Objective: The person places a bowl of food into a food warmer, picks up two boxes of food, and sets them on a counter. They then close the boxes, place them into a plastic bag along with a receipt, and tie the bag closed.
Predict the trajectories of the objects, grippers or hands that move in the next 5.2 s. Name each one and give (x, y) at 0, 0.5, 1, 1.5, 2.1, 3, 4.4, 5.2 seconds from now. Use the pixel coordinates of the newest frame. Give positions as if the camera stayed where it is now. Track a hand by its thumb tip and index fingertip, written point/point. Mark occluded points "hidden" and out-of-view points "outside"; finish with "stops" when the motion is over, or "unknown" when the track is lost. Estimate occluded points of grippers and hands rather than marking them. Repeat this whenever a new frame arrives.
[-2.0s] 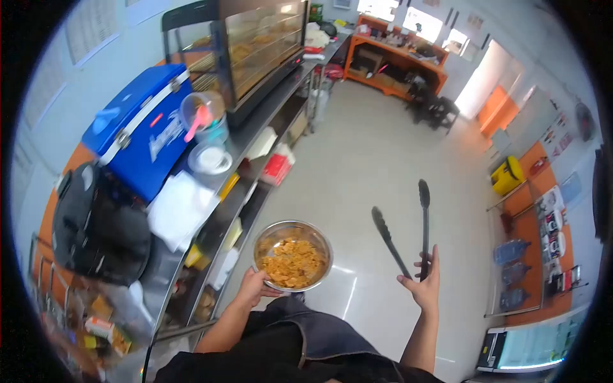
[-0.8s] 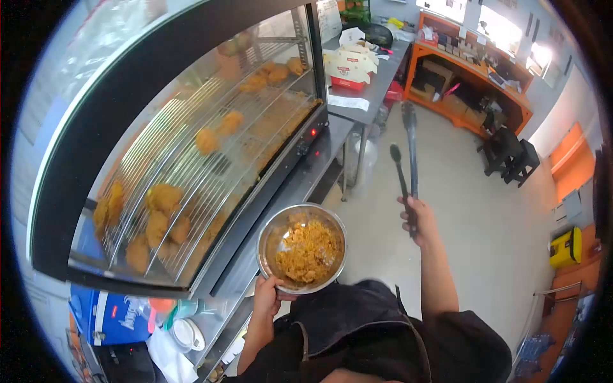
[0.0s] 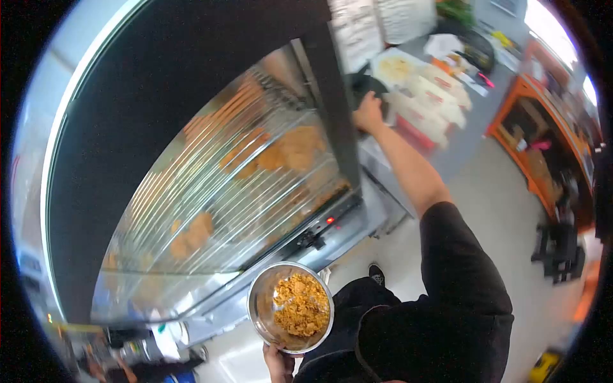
steel bowl of fried food: (291, 307) (290, 306) (290, 304) (290, 308) (288, 310) (294, 308) (367, 210) (367, 210)
sliding glass warmer door: (158, 282) (158, 282) (158, 282) (279, 195) (336, 173) (389, 171) (389, 171) (318, 225)
left hand: (280, 344)/(275, 328) (282, 336)/(280, 325) (276, 334)/(273, 320) (292, 337)/(284, 326) (288, 341)/(279, 329) (277, 352)/(269, 331) (373, 269)/(365, 252) (310, 289)/(283, 294)
right hand: (344, 115)/(375, 91) (403, 141)/(413, 129) (365, 251)/(363, 247) (252, 237)/(222, 236) (312, 222)/(288, 213) (376, 276)/(380, 264) (394, 279)/(395, 267) (395, 274)/(393, 263)

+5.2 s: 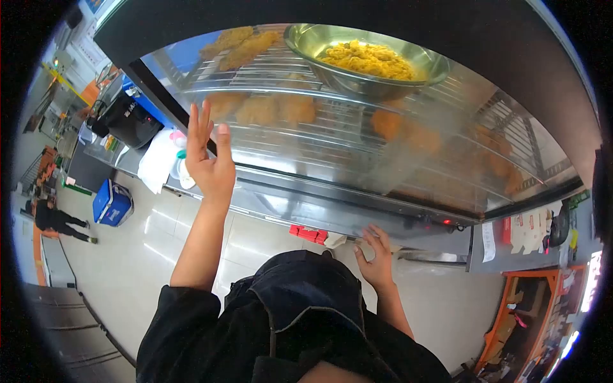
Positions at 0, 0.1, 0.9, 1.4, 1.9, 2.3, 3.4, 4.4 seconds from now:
sliding glass warmer door: (302, 110) (290, 110) (321, 5) stops
fuller small carton of fried bites: (110, 136) (110, 136) (110, 136) (110, 136) (110, 136) (110, 136) (103, 141) (90, 163)
small carton of fried bites: hidden hidden hidden hidden (101, 95) (101, 95) (100, 97) (91, 115)
left hand: (226, 128)/(193, 105) (229, 128)/(194, 106) (153, 244)/(165, 255) (109, 261)/(116, 262) (152, 308)/(151, 308) (123, 281)/(127, 287) (100, 103)/(100, 101) (93, 117)/(91, 112)
right hand: (358, 248)/(365, 231) (357, 247)/(363, 230) (260, 258)/(269, 259) (223, 250)/(235, 256) (115, 207)/(118, 205) (103, 165)/(109, 156) (100, 148)/(105, 138) (90, 169)/(90, 166)

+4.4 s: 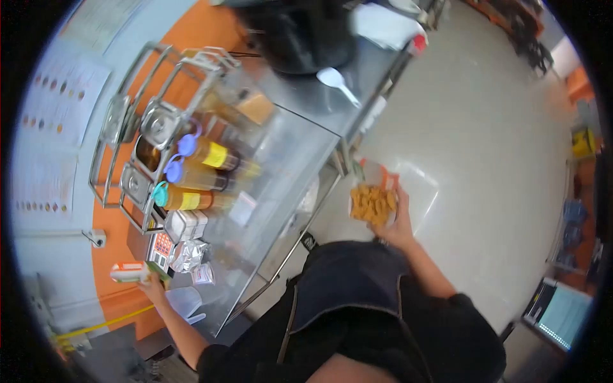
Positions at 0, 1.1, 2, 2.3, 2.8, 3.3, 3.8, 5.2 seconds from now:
fuller small carton of fried bites: (374, 202) (537, 105) (516, 13) (505, 1) outside outside outside outside
small carton of fried bites: (146, 274) (504, 35) outside outside outside outside stops
left hand: (153, 272)/(138, 276) (505, 44)/(497, 19) outside outside outside outside outside outside
right hand: (373, 223)/(399, 182) (534, 104)/(547, 108) (516, 13)/(522, 13) outside/(509, 1) outside outside outside outside

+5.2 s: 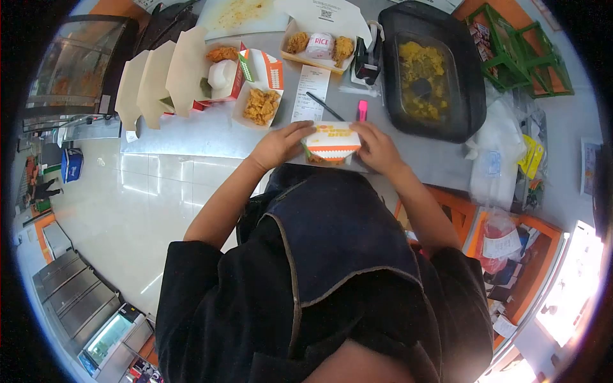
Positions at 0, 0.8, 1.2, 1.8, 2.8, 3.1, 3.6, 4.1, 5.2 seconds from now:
fuller small carton of fried bites: (331, 143) (330, 144) (331, 147) (327, 155) (327, 158) (326, 158) (323, 159) (326, 138) (297, 143)
left hand: (299, 146)/(313, 129) (308, 168)/(315, 143) (318, 155)/(317, 129) (323, 155)/(318, 135) (320, 157)/(312, 142) (317, 155)/(309, 144) (313, 158)/(303, 143) (321, 137)/(301, 111) (296, 143)/(297, 134)
right hand: (362, 144)/(354, 126) (347, 159)/(350, 137) (340, 134)/(348, 117) (340, 152)/(348, 146) (340, 149)/(342, 138) (337, 150)/(335, 141) (327, 160)/(334, 150) (340, 129)/(341, 135) (370, 66)/(371, 69)

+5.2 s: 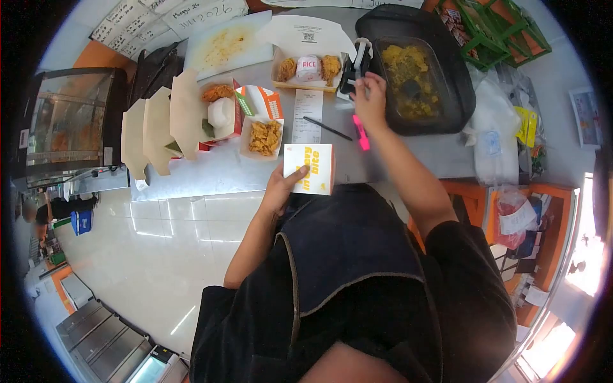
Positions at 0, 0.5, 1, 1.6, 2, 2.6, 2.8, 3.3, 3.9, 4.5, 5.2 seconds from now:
fuller small carton of fried bites: (308, 169) (312, 168) (307, 159) (308, 161) (306, 169) (326, 155) (356, 152) (372, 148) (393, 151) stops
left hand: (307, 168)/(305, 159) (309, 167)/(310, 161) (299, 156)/(307, 153) (301, 157)/(312, 152) (295, 165)/(310, 158) (324, 155)/(331, 151) (362, 155)/(356, 140) (376, 163)/(367, 146) (286, 24)/(300, 6) (294, 64)/(284, 64) (276, 41)/(272, 62)
right hand: (360, 80)/(360, 83) (350, 88)/(353, 94) (355, 137)/(351, 135) (343, 169)/(339, 131) (332, 174)/(340, 146) (357, 162)/(359, 139) (371, 155)/(388, 146) (389, 148)/(385, 149) (375, 103)/(383, 97) (300, 36)/(314, 26) (309, 34)/(320, 37)

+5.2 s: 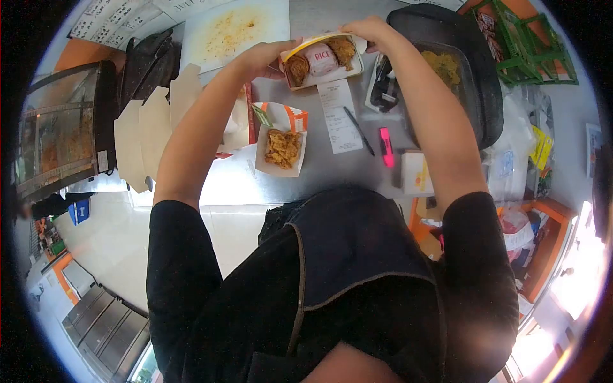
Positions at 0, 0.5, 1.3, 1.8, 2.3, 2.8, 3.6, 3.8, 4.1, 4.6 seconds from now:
left hand: (304, 40)/(294, 61) (301, 56)/(284, 69) (293, 76)/(281, 80) (298, 87)/(307, 47) (300, 87)/(312, 56) (306, 86)/(313, 57) (302, 96)/(314, 60) (301, 98)/(312, 62) (302, 91)/(307, 63) (315, 88)/(341, 68)
right hand: (340, 30)/(350, 33) (344, 43)/(351, 45) (349, 62)/(359, 65) (351, 80)/(334, 52) (342, 78)/(332, 57) (350, 71)/(330, 56) (356, 72)/(338, 64) (348, 70)/(339, 61) (374, 48)/(374, 41) (390, 90)/(390, 93)

